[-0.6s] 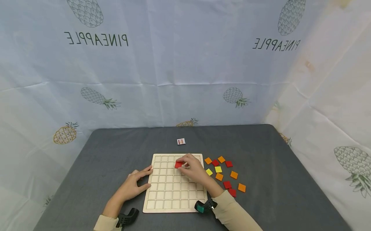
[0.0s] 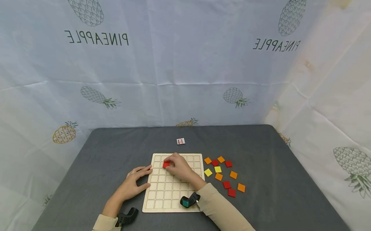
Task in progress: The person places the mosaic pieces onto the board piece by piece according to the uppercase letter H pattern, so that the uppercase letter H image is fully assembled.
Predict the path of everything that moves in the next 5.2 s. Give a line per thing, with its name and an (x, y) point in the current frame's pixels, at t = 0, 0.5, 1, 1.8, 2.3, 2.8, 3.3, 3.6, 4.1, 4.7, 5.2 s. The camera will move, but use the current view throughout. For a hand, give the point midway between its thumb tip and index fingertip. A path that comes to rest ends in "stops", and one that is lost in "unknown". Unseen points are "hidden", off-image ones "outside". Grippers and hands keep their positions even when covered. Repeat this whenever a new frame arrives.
red square tile: (228, 164) (228, 164) (228, 164) (228, 164) (228, 164) (229, 164) (230, 162) (227, 161) (208, 165) (178, 165) (167, 165)
right hand: (164, 166) (161, 165) (165, 163) (213, 163) (231, 163) (230, 165) (231, 164) (227, 163) (206, 168) (177, 167) (165, 167)

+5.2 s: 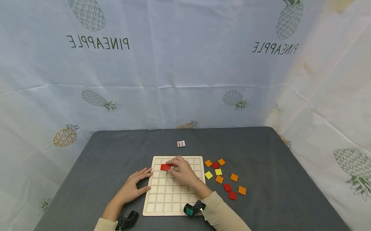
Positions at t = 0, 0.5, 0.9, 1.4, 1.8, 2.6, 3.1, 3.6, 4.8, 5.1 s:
red square tile: (216, 166) (216, 166) (216, 166) (216, 166) (216, 166) (216, 166) (216, 166) (216, 166) (209, 164) (202, 167)
right hand: (166, 169) (162, 174) (161, 175) (161, 175) (163, 172) (200, 161) (216, 163) (217, 165) (209, 166) (202, 168)

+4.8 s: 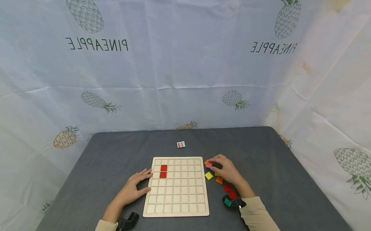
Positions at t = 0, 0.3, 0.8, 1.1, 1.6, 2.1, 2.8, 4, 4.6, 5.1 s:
red square tile: (209, 165) (202, 167) (188, 172) (177, 174) (164, 180) (162, 182) stops
right hand: (209, 167) (202, 169) (187, 174) (176, 176) (163, 181) (161, 185) (163, 181) (229, 192) (234, 199) (232, 200)

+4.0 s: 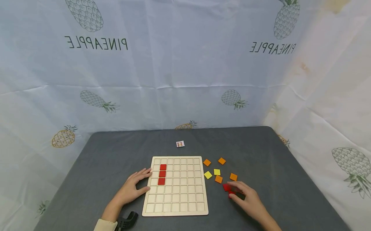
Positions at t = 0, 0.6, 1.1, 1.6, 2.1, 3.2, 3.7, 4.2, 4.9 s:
red square tile: (231, 193) (232, 195) (230, 195) (206, 187) (181, 183) (161, 190) stops
right hand: (228, 192) (233, 198) (230, 199) (205, 190) (179, 185) (159, 192) (158, 191) (172, 187) (222, 185)

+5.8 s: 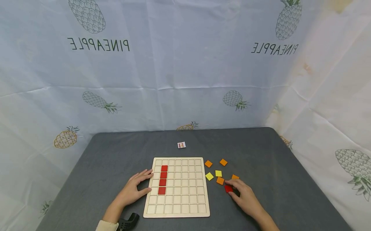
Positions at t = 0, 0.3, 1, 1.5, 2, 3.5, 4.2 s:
red square tile: (228, 189) (229, 188) (221, 189) (194, 194) (174, 194) (160, 199) (161, 199)
right hand: (227, 191) (227, 191) (218, 192) (191, 198) (170, 197) (156, 202) (167, 190)

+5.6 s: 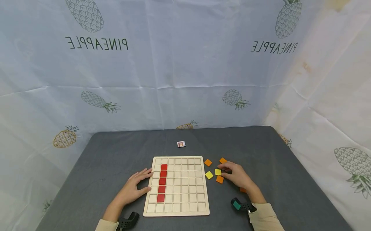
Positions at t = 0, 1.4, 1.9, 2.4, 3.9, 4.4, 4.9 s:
yellow square tile: (218, 172) (204, 173) (186, 177) (174, 179) (170, 181) stops
right hand: (220, 173) (204, 175) (187, 178) (174, 180) (181, 177) (204, 173) (209, 175)

